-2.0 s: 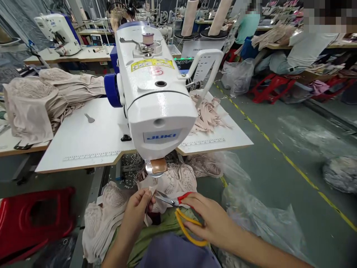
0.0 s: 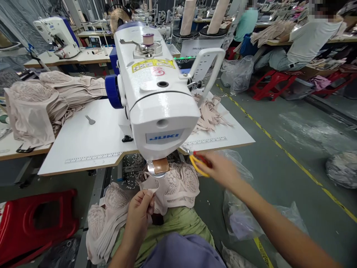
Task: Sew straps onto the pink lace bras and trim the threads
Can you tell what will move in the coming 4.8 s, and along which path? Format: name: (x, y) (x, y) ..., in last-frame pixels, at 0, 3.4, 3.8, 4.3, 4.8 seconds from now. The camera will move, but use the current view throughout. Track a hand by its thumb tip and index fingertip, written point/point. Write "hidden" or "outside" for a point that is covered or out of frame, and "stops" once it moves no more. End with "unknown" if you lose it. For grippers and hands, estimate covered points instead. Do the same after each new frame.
red and yellow scissors: (196, 161) (197, 130) stops
pink lace bra: (168, 186) (168, 177) (168, 177) (170, 174) (171, 174)
left hand: (151, 190)/(154, 199) (156, 185)/(153, 164) (156, 185)/(154, 166) (160, 183)/(158, 165) (162, 183)/(142, 162)
right hand: (197, 165)/(194, 158) (158, 145)/(157, 143) (168, 147)/(166, 144) (168, 151)/(165, 148) (166, 159)/(168, 154)

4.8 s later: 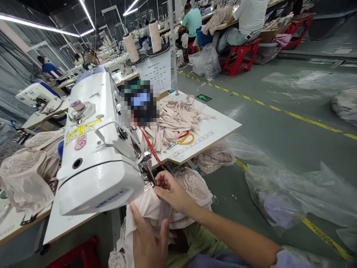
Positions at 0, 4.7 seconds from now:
bundle of pink bras with straps: (117, 257) outside
left hand: (159, 218)/(130, 204) outside
right hand: (154, 189)/(156, 182) (36, 191)/(51, 183)

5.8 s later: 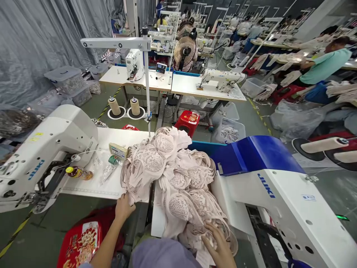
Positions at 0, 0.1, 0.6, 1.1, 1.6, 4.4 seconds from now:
smartphone in dotted case: hidden (127, 205) (120, 222) (128, 224) (109, 205) (113, 181)
left hand: (133, 199)/(130, 195) (131, 203)/(128, 200) (113, 228)/(125, 216) (118, 234)/(135, 215) (103, 211)/(114, 197) unknown
right hand: (205, 233)/(203, 225) (204, 237)/(202, 229) (196, 246)/(194, 237) (197, 247)/(193, 242) (188, 221)/(185, 217) unknown

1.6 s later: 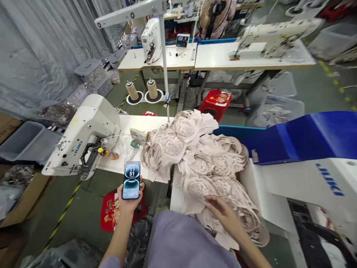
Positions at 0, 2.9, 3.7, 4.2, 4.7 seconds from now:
smartphone in dotted case: (132, 181) (133, 162) stops
stack of pink lace bras: (174, 141) hidden (222, 264) outside outside

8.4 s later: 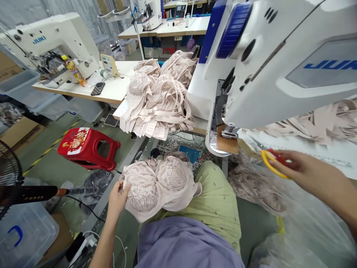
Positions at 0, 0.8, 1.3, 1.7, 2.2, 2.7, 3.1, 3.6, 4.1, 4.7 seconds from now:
red and yellow scissors: (272, 159) (292, 137) (292, 137) (292, 137) (292, 137) (292, 137) (292, 137) (279, 137) (258, 163) (219, 211)
stack of pink lace bras: (158, 185) (160, 176) stops
pink lace bra: hidden (179, 210) (189, 209) (191, 208) (198, 203) (200, 202) (199, 200) (199, 196) (192, 191) (194, 191)
left hand: (129, 183)/(128, 182) (169, 193)/(173, 184) (177, 195)/(179, 186) (180, 195)/(182, 186) (195, 191)/(191, 197) (199, 190)/(192, 200) (197, 187)/(191, 200) (201, 187)/(198, 194) (193, 183)/(191, 187) (193, 182)/(190, 185)
right hand: (268, 154)/(273, 151) (182, 196)/(179, 183) (205, 176)/(199, 181) (203, 190)/(201, 187) (204, 196)/(202, 189) (200, 187)/(201, 189) (287, 150)/(275, 145) (285, 139)/(293, 137) unknown

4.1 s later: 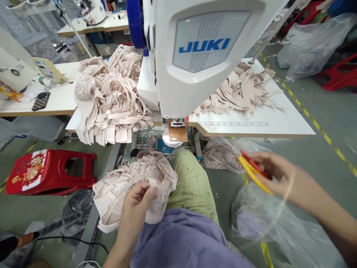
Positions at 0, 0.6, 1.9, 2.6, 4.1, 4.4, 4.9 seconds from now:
red and yellow scissors: (207, 146) (181, 205) (181, 201) (181, 201) (188, 201) (185, 202) (184, 202)

